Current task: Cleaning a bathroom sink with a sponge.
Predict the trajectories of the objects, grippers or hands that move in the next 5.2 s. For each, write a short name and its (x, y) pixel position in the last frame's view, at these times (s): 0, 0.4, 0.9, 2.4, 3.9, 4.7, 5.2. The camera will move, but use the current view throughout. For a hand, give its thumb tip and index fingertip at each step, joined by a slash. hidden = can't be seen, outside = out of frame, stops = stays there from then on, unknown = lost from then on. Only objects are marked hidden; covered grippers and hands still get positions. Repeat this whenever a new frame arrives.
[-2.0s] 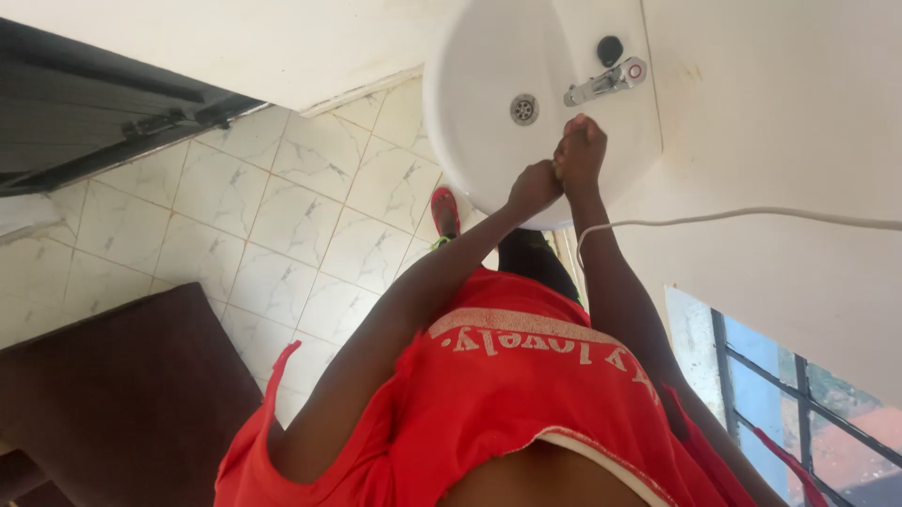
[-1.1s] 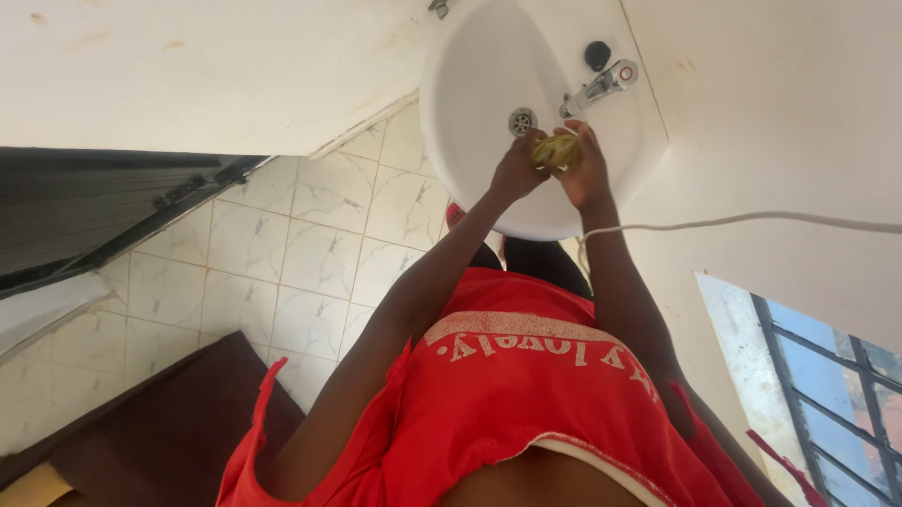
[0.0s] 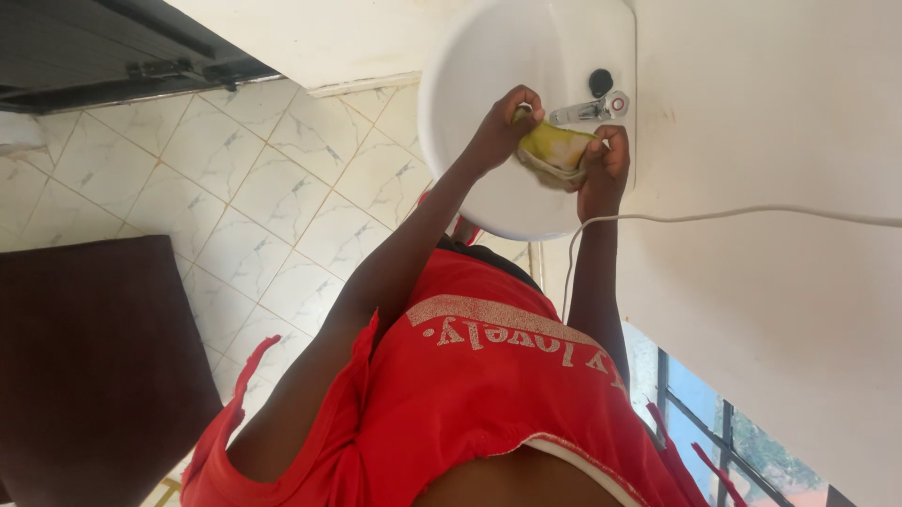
yellow-green cleaning cloth: (555, 151) (556, 175) (527, 184) (605, 122) (588, 124) (577, 155) (575, 110)
left hand: (543, 112)/(536, 115) (537, 144)/(545, 133) (513, 167)/(513, 135) (412, 87)/(372, 54) (424, 106)/(406, 59) (505, 222)/(528, 179) (506, 210)/(537, 186)
right hand: (598, 138)/(596, 145) (617, 146)/(600, 133) (557, 190)/(556, 170) (576, 131)/(610, 113) (551, 127)/(596, 111) (542, 174)/(577, 155) (545, 132)/(574, 98)

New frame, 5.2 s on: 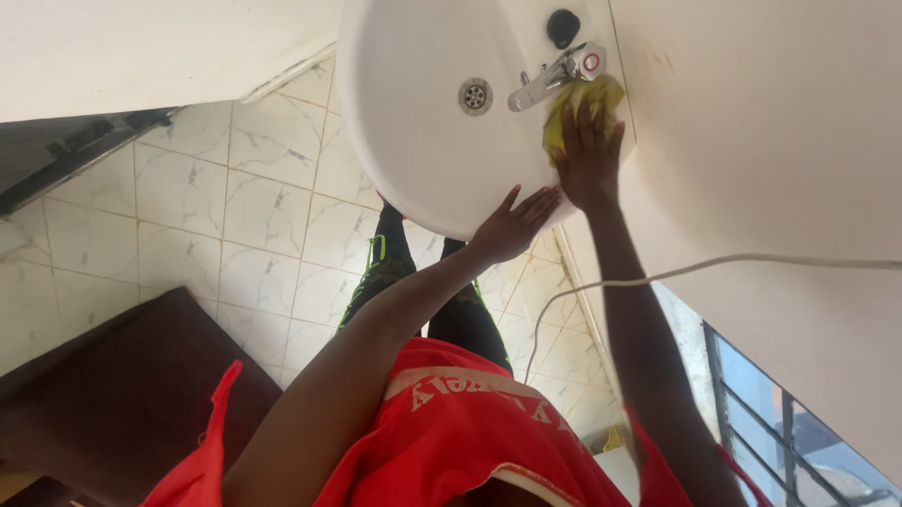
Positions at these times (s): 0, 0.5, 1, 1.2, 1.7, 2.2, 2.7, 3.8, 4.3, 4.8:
yellow-green cleaning cloth: (582, 113) (602, 76) (592, 122) (597, 91) (581, 125) (562, 33) (545, 48) (545, 75) (555, 178) (602, 162)
left hand: (529, 225)/(557, 198) (526, 227)/(542, 207) (530, 221)/(547, 197) (528, 222)/(554, 194) (532, 221)/(558, 192) (534, 217)/(559, 187) (539, 218)/(549, 200) (518, 212)/(545, 182) stops
right hand: (554, 143)/(578, 100) (539, 99)/(589, 73) (551, 157)/(584, 118) (557, 118)/(591, 83) (605, 146)/(591, 127) (549, 52)/(547, 27) (516, 83)/(543, 52) (566, 108)/(539, 78) (540, 202)/(546, 181) (588, 180)/(605, 154)

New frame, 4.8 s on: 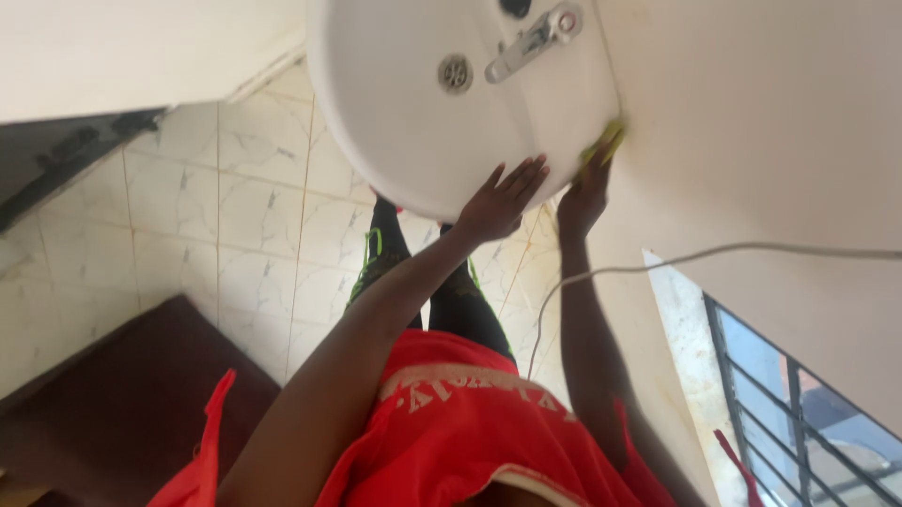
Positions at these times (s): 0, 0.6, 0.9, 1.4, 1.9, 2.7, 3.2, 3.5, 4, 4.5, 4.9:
yellow-green cleaning cloth: (603, 146) (559, 208) (533, 189) (531, 174) (525, 177) (504, 152) (467, 131) (413, 85) (460, 100) outside (379, 42)
left hand: (518, 209)/(546, 165) (516, 180)/(504, 130) (531, 199)/(536, 180) (502, 185)/(507, 160) (493, 175)/(493, 154) (517, 210)/(507, 186) (480, 187)/(464, 157) (423, 136)/(414, 129) (455, 149)/(454, 135) (415, 45)/(412, 16) (392, 118)/(382, 87)
right hand: (589, 166)/(606, 139) (583, 229)/(582, 183) (527, 210)/(552, 174) (556, 192)/(550, 174) (547, 187)/(556, 165) (507, 165)/(501, 156) (460, 142)/(455, 125) (412, 95)/(409, 78) (445, 118)/(466, 96) (403, 18)/outside (369, 82)/(365, 43)

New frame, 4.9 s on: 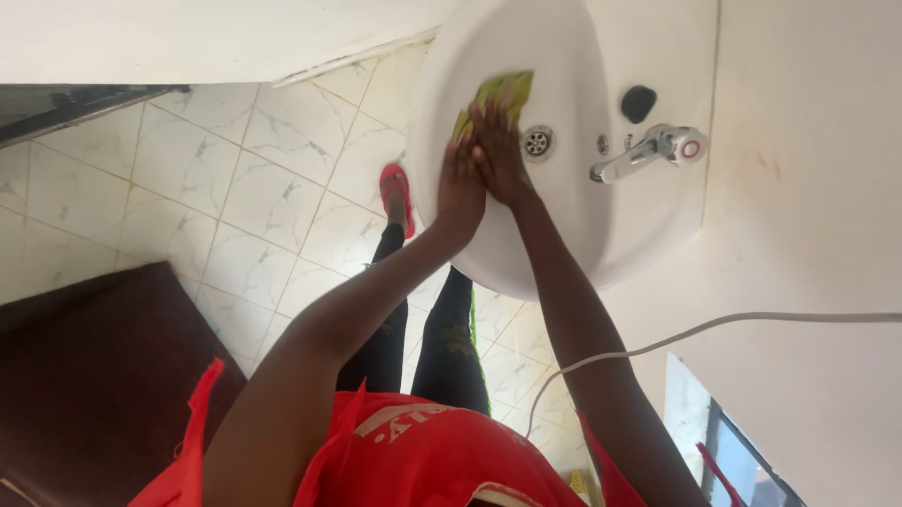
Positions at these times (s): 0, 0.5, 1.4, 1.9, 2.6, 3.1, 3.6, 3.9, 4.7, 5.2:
yellow-green cleaning cloth: (496, 103) (530, 239) outside (540, 39) (496, 159) (529, 51) (516, 124) (483, 201) (483, 184) (465, 182)
left hand: (477, 175)/(476, 141) (529, 281)/(545, 277) (467, 143)/(431, 104) (467, 134)/(434, 97) (503, 167)/(487, 115) (498, 169)/(479, 120) (494, 162)/(475, 114) (488, 188)/(481, 136) (473, 292)/(468, 251) (483, 238)/(467, 199)
right hand: (474, 142)/(478, 99) (527, 254)/(520, 236) (517, 9)/outside (526, 45)/(560, 18) (463, 187)/(476, 151) (507, 69)/(535, 30) (498, 138)/(531, 114) (455, 221)/(472, 191) (460, 200)/(497, 179) (449, 213)/(479, 178)

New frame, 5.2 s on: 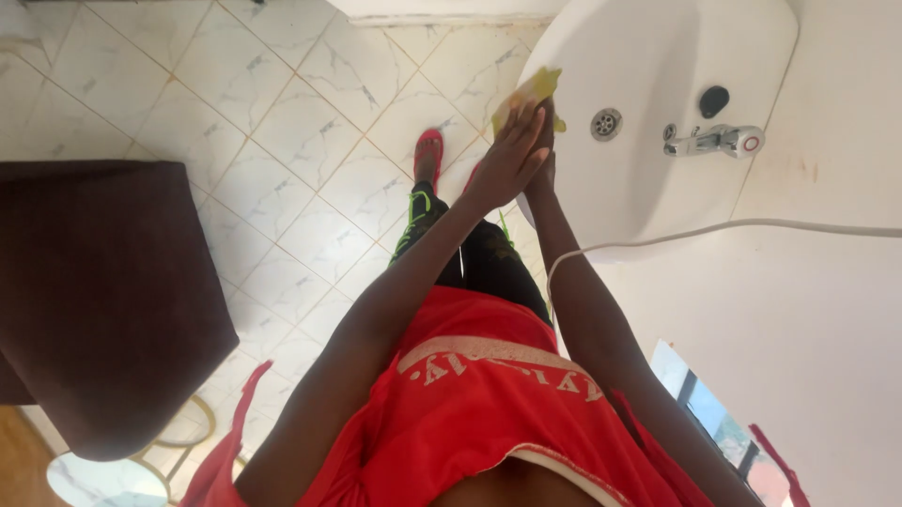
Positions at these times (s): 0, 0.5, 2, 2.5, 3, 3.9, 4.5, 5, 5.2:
yellow-green cleaning cloth: (530, 99) (526, 62) hidden outside outside outside outside outside outside
black drain plug: (713, 101) (713, 101) (713, 101) (529, 38) outside hidden hidden outside (603, 6)
left hand: (542, 148)/(533, 106) (526, 85)/(509, 28) unknown
right hand: (507, 129)/(545, 97) (474, 151)/(511, 96) (377, 8)/outside outside outside outside (464, 15)/outside outside outside

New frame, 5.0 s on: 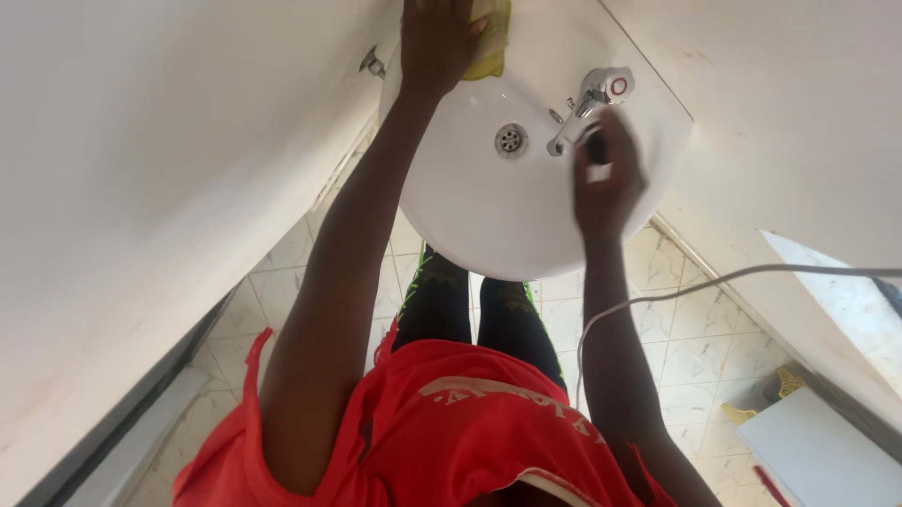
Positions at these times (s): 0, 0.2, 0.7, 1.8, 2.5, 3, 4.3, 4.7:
yellow-green cleaning cloth: (475, 40) (460, 36) (550, 60) (542, 141) (523, 201) (503, 234) (399, 202) (379, 181)
black drain plug: (596, 146) (620, 133) (598, 135) (598, 135) (598, 135) (598, 135) hidden hidden
right hand: (574, 147)/(594, 119) (607, 126)/(654, 93) (580, 157)/(621, 124) (576, 161)/(615, 126) (577, 180)/(602, 131) (524, 214)/(510, 197) (383, 208)/(389, 188) (362, 212)/(364, 188)

